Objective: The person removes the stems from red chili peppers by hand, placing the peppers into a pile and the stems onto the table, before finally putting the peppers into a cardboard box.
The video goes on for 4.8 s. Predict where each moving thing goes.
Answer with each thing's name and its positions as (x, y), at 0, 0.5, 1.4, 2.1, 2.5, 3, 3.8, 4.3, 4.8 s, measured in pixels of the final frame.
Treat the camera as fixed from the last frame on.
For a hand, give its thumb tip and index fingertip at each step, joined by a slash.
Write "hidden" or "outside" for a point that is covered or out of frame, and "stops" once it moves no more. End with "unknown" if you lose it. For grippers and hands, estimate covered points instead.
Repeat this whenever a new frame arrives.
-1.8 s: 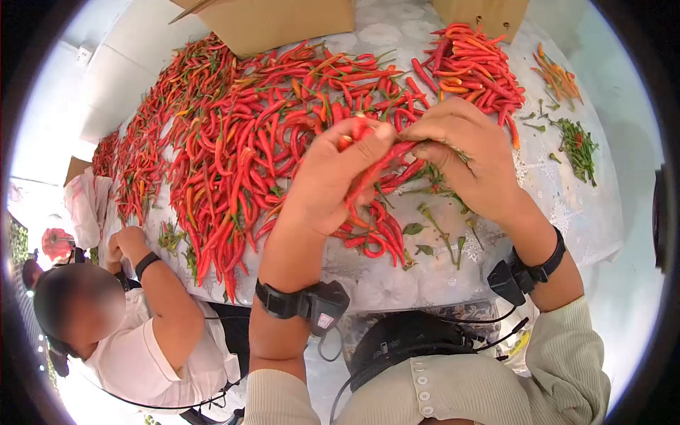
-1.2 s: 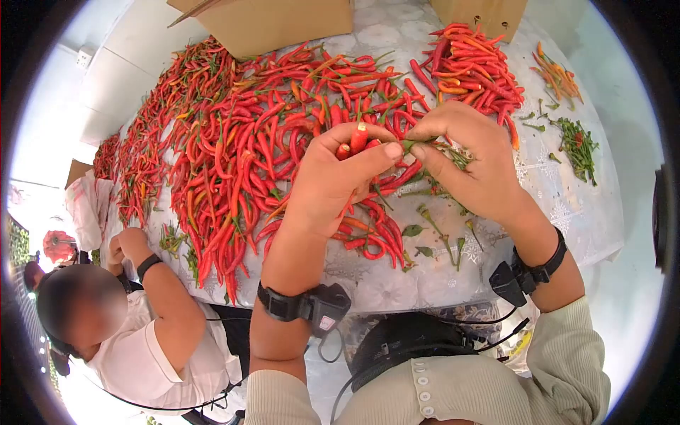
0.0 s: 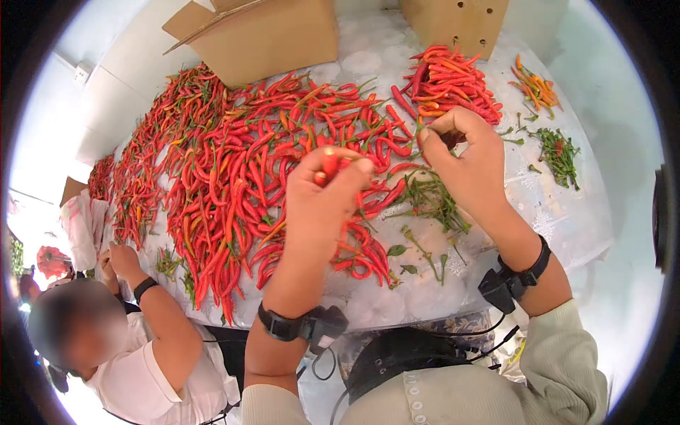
bunch of red chili peppers: (329, 170) (321, 163) (325, 170) (355, 177) (344, 171) (348, 172) (358, 181) (333, 178) (326, 178)
long red chili pepper: (387, 199) (387, 199) (391, 204) (374, 196) (369, 186) (372, 187) (379, 194) (351, 171) (341, 163)
left hand: (362, 164)/(357, 160) (337, 150)/(341, 143) (340, 156)/(345, 150) (378, 177)/(382, 168) (376, 172)/(373, 160) (378, 177)/(375, 164) (381, 174)/(387, 165) (341, 158)/(359, 144) (319, 152)/(335, 129)
right hand: (430, 139)/(437, 136) (455, 112)/(458, 96) (416, 194)/(408, 182) (409, 173)/(402, 152) (409, 169)/(403, 155) (407, 172)/(409, 162) (420, 147)/(424, 139) (413, 158)/(419, 156) (408, 162)/(408, 153)

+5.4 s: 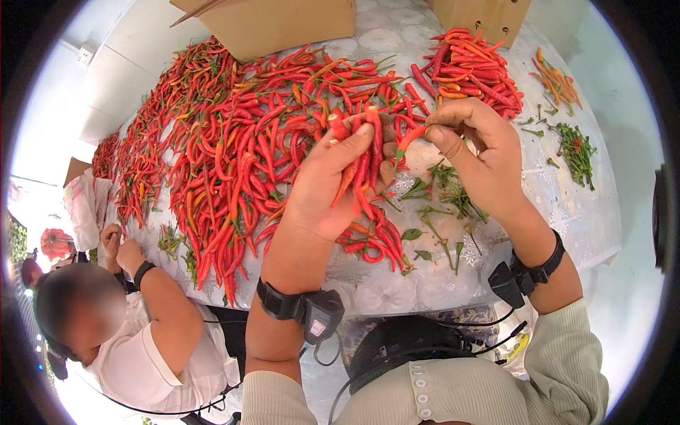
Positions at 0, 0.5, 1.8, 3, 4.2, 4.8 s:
bunch of red chili peppers: (358, 152) (361, 149) (366, 151) (373, 155) (365, 150) (366, 150)
small curved red chili pepper: (409, 138) (408, 135) (402, 150) (406, 158) (399, 151) (401, 153)
left hand: (363, 129)/(376, 111) (390, 147)/(386, 124) (404, 157)/(392, 143) (408, 162)/(401, 154) (402, 154)/(391, 148) (403, 154)/(393, 150)
right hand: (432, 134)/(433, 120) (417, 149)/(417, 133) (418, 152)/(418, 140) (420, 145)/(417, 155) (417, 160)/(419, 146) (424, 163)/(427, 150)

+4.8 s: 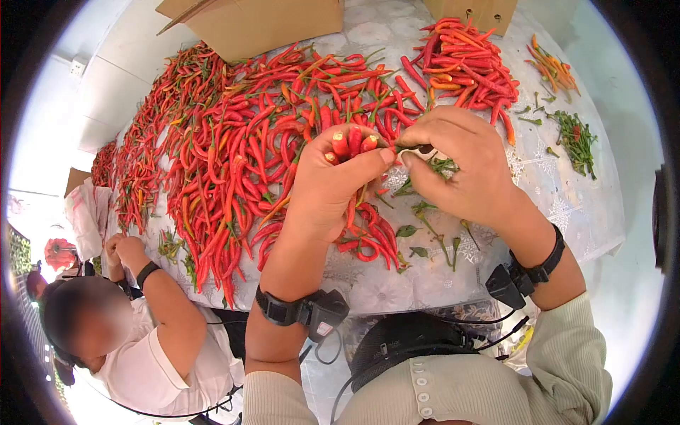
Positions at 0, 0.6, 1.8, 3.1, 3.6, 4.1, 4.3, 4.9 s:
bunch of red chili peppers: (352, 148) (352, 150) (349, 160) (359, 157) (317, 143) (304, 151) (303, 152) (309, 157)
long straight red chili pepper: hidden hidden hidden (379, 167) (373, 115) hidden hidden hidden
left hand: (390, 150)/(380, 146) (392, 151)/(380, 149) (375, 143)/(384, 139) (363, 140)/(387, 119) (337, 126)/(340, 116) (319, 119)/(325, 117) (317, 117)/(324, 120) (330, 123)/(339, 125)
right hand: (413, 158)/(414, 144) (412, 161)/(409, 147) (418, 145)/(411, 150) (401, 171)/(397, 150) (420, 146)/(419, 126) unknown

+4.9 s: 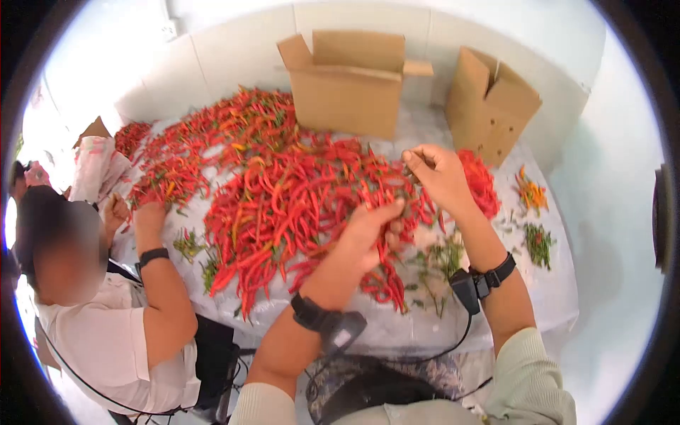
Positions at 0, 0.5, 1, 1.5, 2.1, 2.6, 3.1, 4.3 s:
bunch of red chili peppers: (379, 216) (373, 217) (387, 212) (389, 216) (395, 216) (401, 222) (406, 225) (405, 227)
orange-red chili pepper with pale patch: hidden hidden (415, 215) (433, 216) (422, 217) (437, 240) (434, 246) (420, 259)
left hand: (399, 200)/(404, 203) (382, 193)/(387, 198) (403, 209)/(402, 206) (406, 211)/(411, 213) (423, 221)/(415, 208) (430, 233)/(423, 223) (429, 232)/(426, 222) (427, 239)/(425, 234)
right hand: (407, 156)/(408, 165) (415, 227)/(412, 213) (429, 227)/(430, 217) (442, 252)/(440, 236) (422, 255)/(425, 239) (435, 225)/(436, 219) (433, 223)/(432, 219) (437, 221)/(432, 228)

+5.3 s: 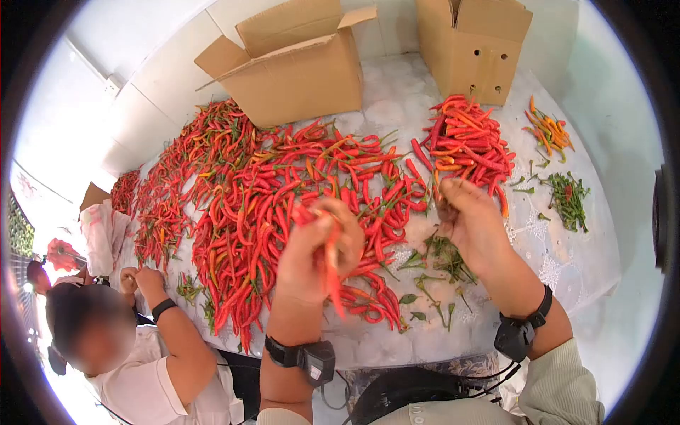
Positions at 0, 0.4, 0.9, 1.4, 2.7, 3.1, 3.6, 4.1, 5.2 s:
bunch of red chili peppers: (321, 232) (301, 231) (318, 235) (331, 235) (366, 238) (366, 235) (367, 240) stops
plump curved red chili pepper: hidden hidden (374, 229) (378, 230) (384, 252) (382, 249) (383, 256) (385, 258) (379, 265)
left hand: (324, 222)/(337, 217) (278, 197)/(293, 192) (314, 201)/(328, 197) (337, 203)/(343, 204) (387, 238)/(389, 231) (392, 234)/(390, 226) (394, 244)/(392, 230) (393, 243)/(394, 233) (393, 255)/(390, 246)
right hand: (447, 184)/(443, 189) (444, 195)/(444, 173) (399, 227)/(387, 211) (405, 225)/(402, 228) (409, 229)/(401, 238) (405, 229)/(403, 234) (406, 233)/(403, 242) (414, 229)/(407, 242) (410, 262)/(415, 253)

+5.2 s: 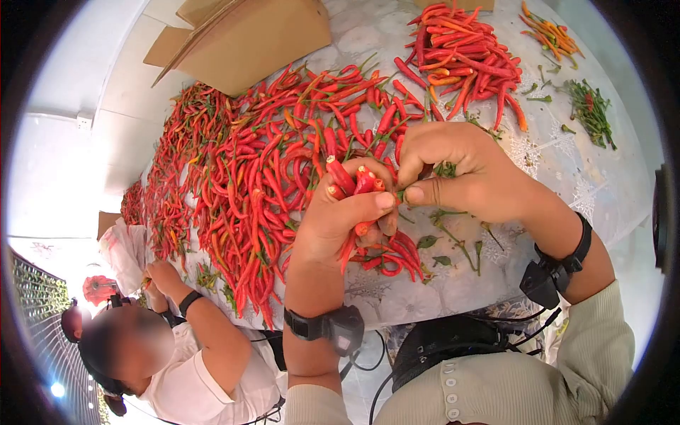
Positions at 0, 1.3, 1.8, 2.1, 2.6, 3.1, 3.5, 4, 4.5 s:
bunch of red chili peppers: (356, 188) (302, 190) (300, 187) (336, 183) (345, 183) (349, 184) (347, 185) (351, 182) (315, 184)
long wavy red chili pepper: hidden (372, 213) (381, 155) (373, 179) (372, 192) (377, 195) (377, 197) (378, 193) hidden
left hand: (387, 197)/(384, 186) (291, 160)/(298, 148) (285, 155)/(288, 149) (358, 159)/(374, 149) (374, 168)/(380, 155) (377, 177)/(383, 161) (376, 181)/(383, 164) (379, 175)/(380, 160) (320, 159)/(323, 147)
right hand: (411, 202)/(416, 190) (406, 205)/(398, 192) (417, 122)/(406, 112) (404, 152)/(392, 130) (401, 171)/(395, 154) (402, 168)/(397, 159) (402, 162)/(397, 164) (411, 134)/(415, 139) (414, 179)/(419, 165)

